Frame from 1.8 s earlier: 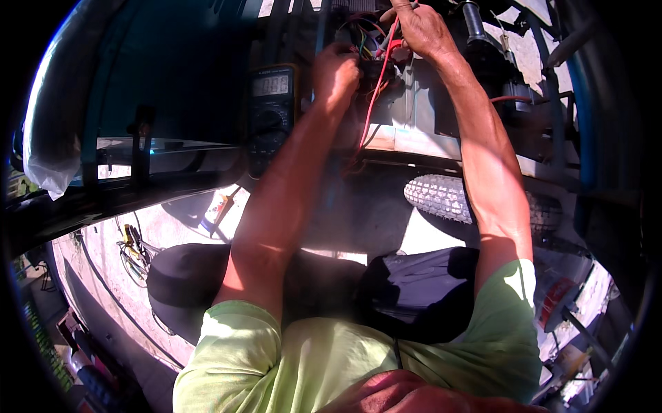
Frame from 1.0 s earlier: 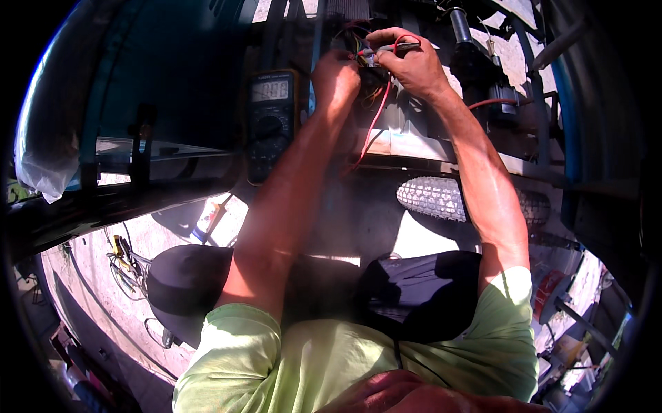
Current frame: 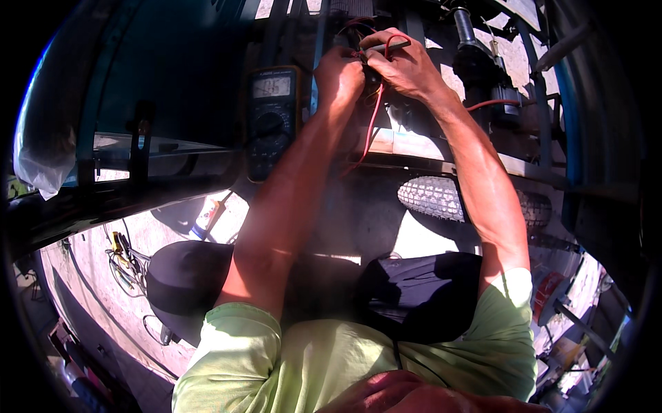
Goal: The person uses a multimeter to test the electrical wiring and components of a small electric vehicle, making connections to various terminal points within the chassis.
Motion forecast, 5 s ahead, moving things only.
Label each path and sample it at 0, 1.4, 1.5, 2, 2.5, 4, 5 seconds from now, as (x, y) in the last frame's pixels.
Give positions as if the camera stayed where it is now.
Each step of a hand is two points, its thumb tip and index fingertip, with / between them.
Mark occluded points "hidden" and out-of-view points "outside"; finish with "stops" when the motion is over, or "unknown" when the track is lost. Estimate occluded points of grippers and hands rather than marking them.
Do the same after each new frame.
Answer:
grey test probe with black lead: hidden hidden hidden hidden (349, 79) (322, 25) (322, 30)
left hand: (361, 60)/(356, 56) (368, 63)/(369, 56) (370, 70)/(371, 59) (372, 110)/(366, 89) (347, 79)/(354, 54) (345, 45)/(346, 34) (344, 44)/(346, 41)
right hand: (373, 56)/(368, 45) (371, 61)/(359, 51) (370, 59)/(356, 46) (369, 58)/(354, 39) (366, 58)/(355, 39) (365, 58)/(353, 41) (370, 60)/(359, 53)

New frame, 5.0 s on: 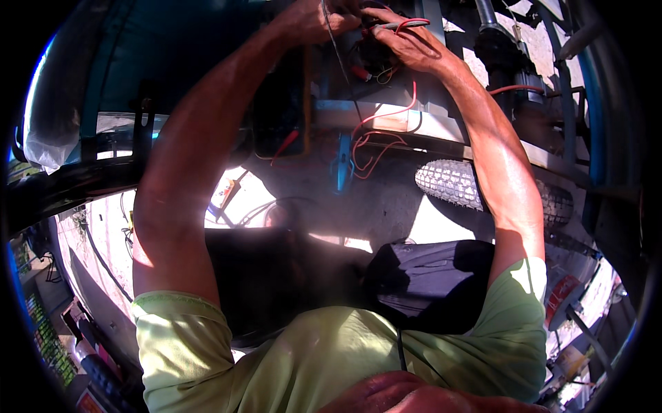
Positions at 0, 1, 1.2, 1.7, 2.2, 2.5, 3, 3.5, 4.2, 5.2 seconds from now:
grey test probe with black lead: (329, 6) (352, 17) (350, 15) (350, 15) (360, 12) (381, 21) (364, 186) (332, 171) (294, 154) (297, 142)
left hand: (353, 19)/(356, 16) (361, 20)/(359, 15) (363, 22)/(363, 18) (361, 21)/(362, 18) (364, 21)/(363, 21) (372, 35)/(366, 28) (322, 176)/(336, 161) (274, 124)/(269, 117) (276, 121)/(274, 112) (279, 108)/(280, 94)

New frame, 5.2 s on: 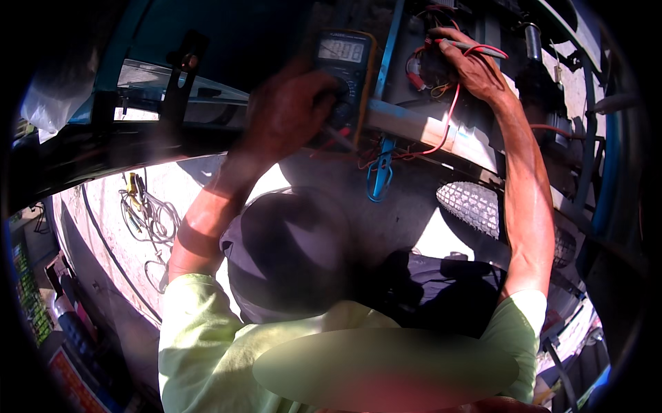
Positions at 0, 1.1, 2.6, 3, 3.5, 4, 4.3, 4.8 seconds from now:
grey test probe with black lead: (339, 138) (339, 142) (360, 203) (372, 237) (375, 302) (418, 314) (439, 318) (506, 281)
left hand: (327, 98)/(331, 83) (329, 96)/(341, 88) (341, 209)/(356, 186) (349, 232)/(346, 229) (348, 292)/(360, 290) (402, 301)/(415, 290) (421, 302)/(429, 289) (478, 259)/(500, 231)

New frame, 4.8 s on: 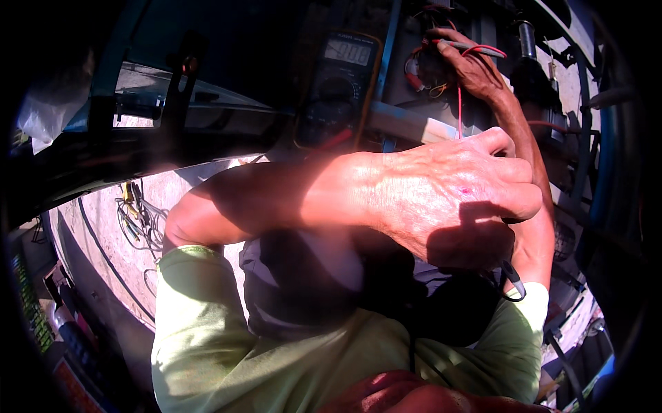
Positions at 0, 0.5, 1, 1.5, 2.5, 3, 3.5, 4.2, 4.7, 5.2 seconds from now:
grey test probe with red lead: (476, 49) (475, 47) (461, 44) (461, 43) (451, 34) (449, 34) (473, 32) (462, 29) (445, 31) (441, 29)
grey test probe with black lead: (512, 276) (488, 24) (484, 16) (481, 12) outside outside outside (483, 9) (470, 26) (408, 5)
left hand: (484, 256)/(504, 228) (487, 62)/(481, 21) outside (477, 3)/outside outside outside outside (468, 13)/(468, 1) (450, 27)/(453, 12) (412, 22)/(412, 13)
right hand: (441, 43)/(430, 33) (438, 60)/(423, 45) (432, 59)/(418, 40) (440, 61)/(424, 43) (428, 45)/(430, 42) (422, 42)/(418, 39) (435, 42)/(437, 40) (427, 41)/(426, 40) (428, 45)/(423, 42) (417, 45)/(419, 43)

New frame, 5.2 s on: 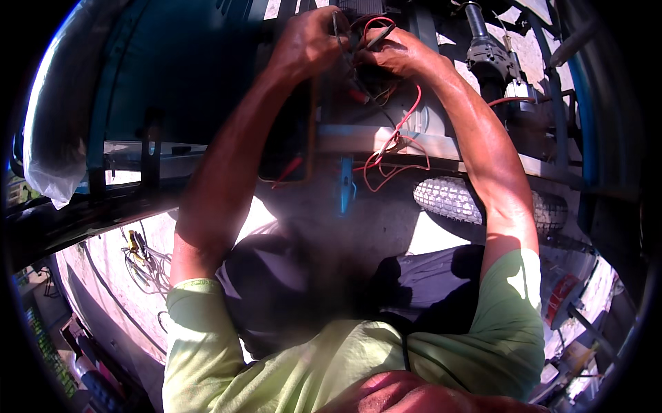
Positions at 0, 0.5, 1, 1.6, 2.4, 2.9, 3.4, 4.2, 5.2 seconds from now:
left hand: (344, 40)/(344, 31) (338, 40)/(336, 31) (353, 34)/(341, 37) (350, 32)/(348, 28) (357, 35)/(344, 33) (356, 36)/(346, 36) (355, 34)/(348, 34) (357, 32)/(348, 30) (349, 38)/(349, 31)
right hand: (359, 59)/(362, 57) (361, 58)/(358, 58) (366, 56)/(363, 57) (381, 53)/(361, 52) (373, 52)/(363, 47) (366, 54)/(369, 47) (367, 54)/(362, 44) (367, 46)/(370, 39) (367, 52)/(365, 38)

